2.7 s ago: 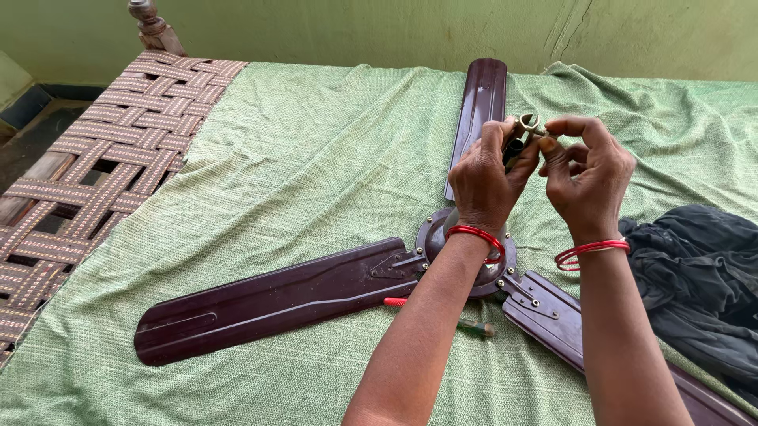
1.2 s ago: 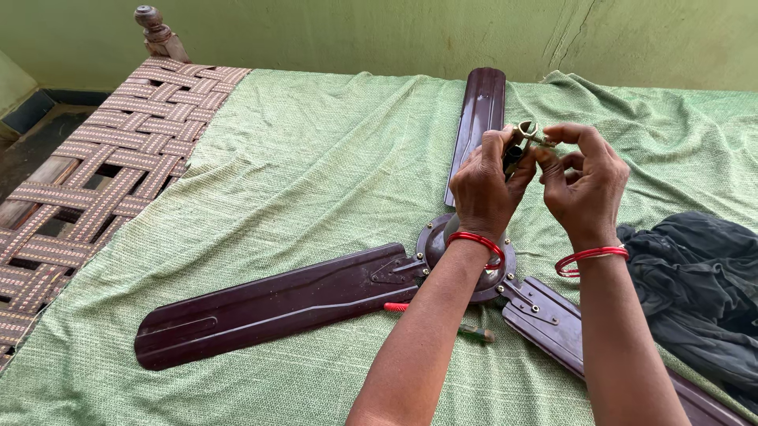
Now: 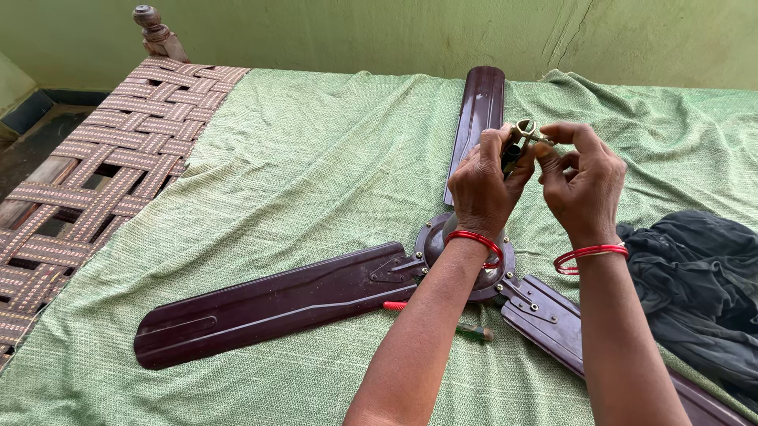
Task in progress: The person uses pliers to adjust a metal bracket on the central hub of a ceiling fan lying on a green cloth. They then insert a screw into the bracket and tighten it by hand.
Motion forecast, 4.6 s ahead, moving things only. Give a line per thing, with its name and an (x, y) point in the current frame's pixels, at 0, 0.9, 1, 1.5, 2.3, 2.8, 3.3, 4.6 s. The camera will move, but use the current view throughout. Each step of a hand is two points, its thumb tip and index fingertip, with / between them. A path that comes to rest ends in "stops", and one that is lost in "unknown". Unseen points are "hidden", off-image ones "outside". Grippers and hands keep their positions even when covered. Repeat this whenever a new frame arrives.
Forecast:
red-handled pliers: (396, 305) (396, 305) (396, 305) (396, 305) (396, 305) (427, 327) (460, 350) (470, 331)
right hand: (538, 141)/(545, 137) (542, 130)/(546, 138) (541, 133)/(548, 137) (523, 246)/(517, 249) (421, 312)/(424, 303) (445, 329)/(433, 321) (454, 351)/(452, 350) (470, 348)/(473, 340)

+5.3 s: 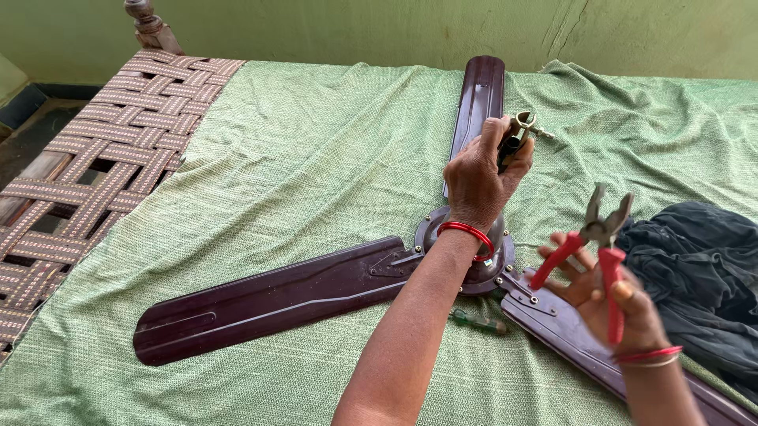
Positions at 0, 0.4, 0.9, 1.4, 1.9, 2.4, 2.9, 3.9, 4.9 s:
red-handled pliers: (596, 243) (598, 182) (603, 152) (598, 153) (595, 155) (600, 159) (602, 155) (611, 162) (606, 175)
right hand: (616, 282)/(568, 246) (593, 243)/(608, 229) (608, 214)/(628, 199) (605, 211)/(628, 200) (608, 202)/(641, 192) (616, 209)/(640, 186) (620, 203)/(643, 176) (638, 174)/(643, 165) (641, 170)/(613, 175)

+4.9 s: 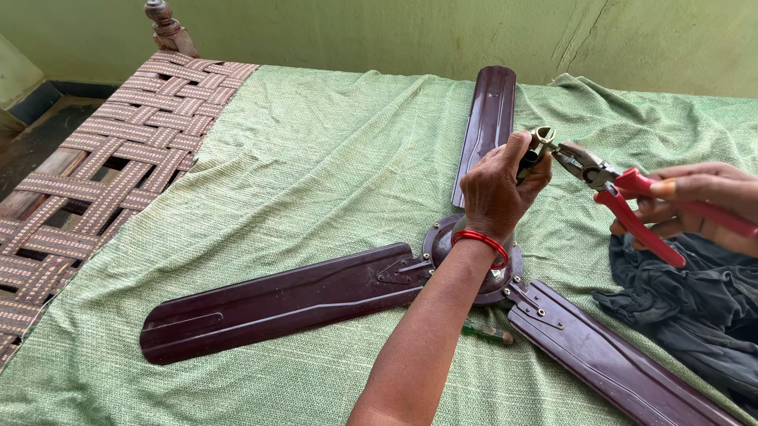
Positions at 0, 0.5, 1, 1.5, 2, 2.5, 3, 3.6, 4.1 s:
red-handled pliers: (621, 189) (615, 181) (623, 176) (620, 172) (620, 179) (624, 184) stops
right hand: (656, 185)/(627, 189) (635, 231)/(643, 215) (634, 220)/(646, 202) (631, 221)/(651, 205) (641, 215)/(656, 212) (665, 172)/(656, 187) (665, 175)/(632, 192) (645, 232)/(654, 210) (638, 236)/(650, 207)

